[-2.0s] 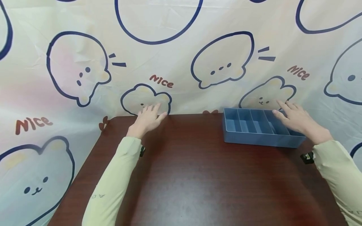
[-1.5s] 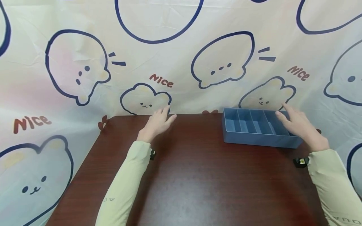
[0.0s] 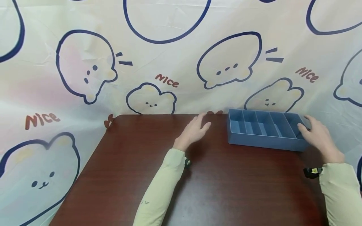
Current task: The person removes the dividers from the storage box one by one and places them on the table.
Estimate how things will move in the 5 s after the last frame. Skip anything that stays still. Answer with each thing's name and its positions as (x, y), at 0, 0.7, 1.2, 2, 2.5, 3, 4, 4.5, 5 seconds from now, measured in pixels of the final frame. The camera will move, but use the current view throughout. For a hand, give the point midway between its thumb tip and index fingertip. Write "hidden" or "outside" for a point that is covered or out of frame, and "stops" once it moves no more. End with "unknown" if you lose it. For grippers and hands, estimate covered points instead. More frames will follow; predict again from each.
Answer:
left hand: (204, 118) (216, 120) (221, 123) (227, 121) (228, 123) (227, 124) (224, 125) (223, 124) (221, 125)
right hand: (299, 119) (302, 124) (304, 124) (305, 127) (304, 127) (303, 127) (301, 126) (299, 126) (296, 126)

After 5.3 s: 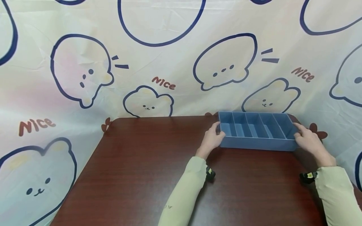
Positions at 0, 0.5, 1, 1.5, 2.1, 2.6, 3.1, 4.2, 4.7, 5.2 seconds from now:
blue storage box: (257, 131) (256, 131) (254, 132) (253, 132) (252, 132) (251, 132) (249, 132) (246, 132) (245, 132) (243, 132)
left hand: (217, 127) (216, 127) (214, 127) (213, 127) (211, 128) (211, 128) (209, 128) (207, 129) (206, 130) (204, 130)
right hand: (293, 126) (291, 126) (289, 126) (288, 126) (286, 126) (285, 126) (284, 126) (281, 127) (279, 127) (277, 127)

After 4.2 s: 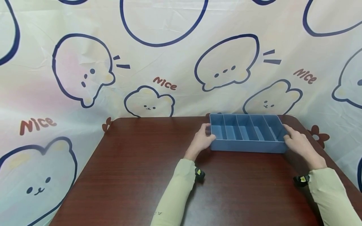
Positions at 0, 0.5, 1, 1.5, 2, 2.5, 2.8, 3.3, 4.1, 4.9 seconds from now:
blue storage box: (247, 133) (246, 133) (244, 133) (243, 133) (241, 133) (239, 134) (238, 134) (237, 134) (235, 134) (232, 135)
left hand: (208, 130) (207, 130) (205, 131) (204, 131) (202, 132) (200, 132) (199, 132) (197, 132) (195, 133) (193, 134)
right hand: (282, 128) (281, 128) (279, 129) (277, 129) (274, 130) (272, 130) (271, 130) (269, 131) (265, 131) (263, 133)

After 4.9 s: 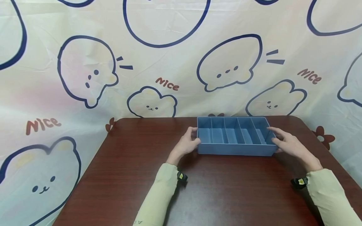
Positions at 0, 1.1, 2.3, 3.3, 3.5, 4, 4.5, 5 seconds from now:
blue storage box: (235, 136) (230, 136) (220, 138) (218, 139) (217, 139) (217, 139) (215, 138) (214, 137)
left hand: (195, 134) (190, 135) (181, 137) (177, 138) (176, 139) (176, 138) stops
right hand: (266, 133) (261, 135) (252, 137) (249, 137) (248, 138) (248, 137) (246, 136) (244, 135)

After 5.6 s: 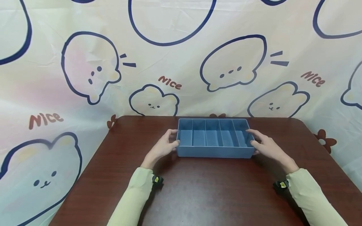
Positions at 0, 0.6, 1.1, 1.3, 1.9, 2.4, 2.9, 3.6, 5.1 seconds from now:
left hand: (175, 136) (176, 132) (178, 128) (179, 126) (185, 125) (189, 125) (191, 125) (190, 127) (190, 131)

